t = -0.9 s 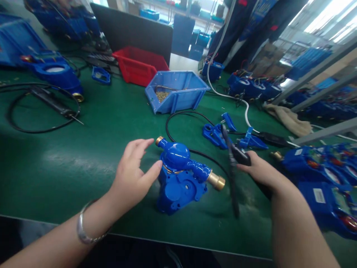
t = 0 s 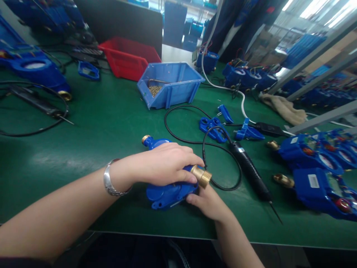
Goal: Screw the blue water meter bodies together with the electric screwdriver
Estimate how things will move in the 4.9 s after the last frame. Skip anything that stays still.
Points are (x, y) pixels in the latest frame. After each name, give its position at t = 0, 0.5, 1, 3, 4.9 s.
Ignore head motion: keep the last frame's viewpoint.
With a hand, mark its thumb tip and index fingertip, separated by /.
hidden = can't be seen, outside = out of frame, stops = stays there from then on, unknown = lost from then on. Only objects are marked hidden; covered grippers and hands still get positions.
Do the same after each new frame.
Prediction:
blue water meter with brass fittings: (172, 179) (172, 187) (176, 185) (186, 181) hidden
left hand: (195, 179)/(203, 168) (168, 164)/(181, 156) (161, 166)/(174, 160) (207, 161)/(210, 158) unknown
right hand: (187, 199)/(181, 169) (192, 178)/(185, 162) (195, 167)/(185, 160) (195, 151)/(188, 154) unknown

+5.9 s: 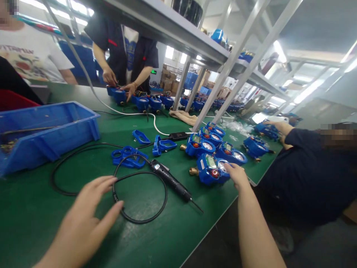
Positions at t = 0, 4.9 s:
left hand: (132, 201)/(132, 182) (177, 154)/(185, 148)
right hand: (224, 162)/(224, 162) (194, 177)/(186, 157)

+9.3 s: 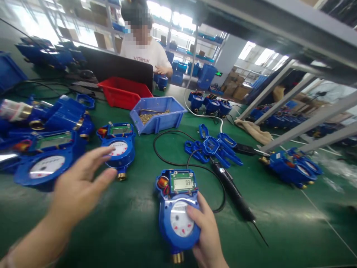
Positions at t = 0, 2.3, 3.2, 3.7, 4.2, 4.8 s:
blue water meter with LCD and dial: (178, 210) (163, 186) (165, 200) stops
blue meter cover with clear window: (230, 155) (230, 155) (230, 155) (227, 159) (235, 181) (239, 255)
right hand: (188, 205)/(190, 186) (196, 185)/(195, 171) (230, 164)/(233, 157) (223, 163)/(224, 162) (248, 184)/(239, 176) (259, 233)/(206, 223)

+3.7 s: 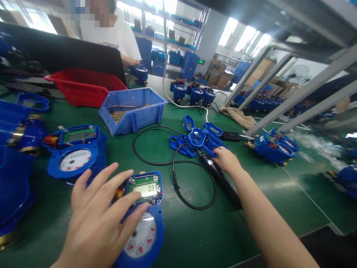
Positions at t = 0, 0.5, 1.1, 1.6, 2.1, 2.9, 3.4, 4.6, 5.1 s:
blue water meter with LCD and dial: (141, 220) (141, 220) (141, 220) (141, 220) (141, 220) (141, 220) (141, 220) (141, 220) (129, 216)
blue meter cover with clear window: (215, 149) (223, 177) outside (208, 257) outside (228, 265) (224, 265) (224, 267) (161, 165)
right hand: (211, 154)/(212, 153) (237, 178)/(228, 168) (253, 241)/(192, 239) (231, 230)/(192, 223) (242, 237)/(197, 220) (247, 242)/(213, 228) (244, 243)/(216, 249) outside/(197, 227) (168, 191)/(171, 158)

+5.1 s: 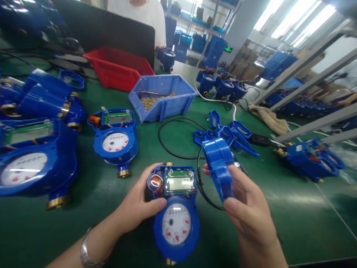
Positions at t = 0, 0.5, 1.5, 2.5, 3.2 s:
blue water meter with LCD and dial: (175, 210) (176, 213) (176, 215) (175, 214) (183, 197)
blue meter cover with clear window: (220, 168) (191, 171) (173, 185) (172, 185) (186, 239)
left hand: (168, 195)/(163, 165) (168, 205)/(164, 167) (159, 213)/(164, 167) (171, 193)/(164, 169) (153, 203)/(174, 187)
right hand: (224, 197)/(218, 160) (195, 193)/(197, 159) (186, 202)/(171, 174) (185, 162)/(176, 168) (201, 221)/(206, 184)

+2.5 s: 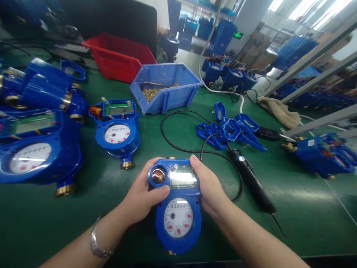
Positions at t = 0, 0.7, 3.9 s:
blue water meter with LCD and dial: (177, 205) (186, 191) (171, 177)
blue meter cover with clear window: (174, 177) (188, 230) hidden
left hand: (173, 185)/(166, 161) (155, 194)/(175, 179) (156, 178)/(165, 172)
right hand: (188, 155)/(179, 160) (204, 214)/(209, 177) (151, 54)/(154, 58)

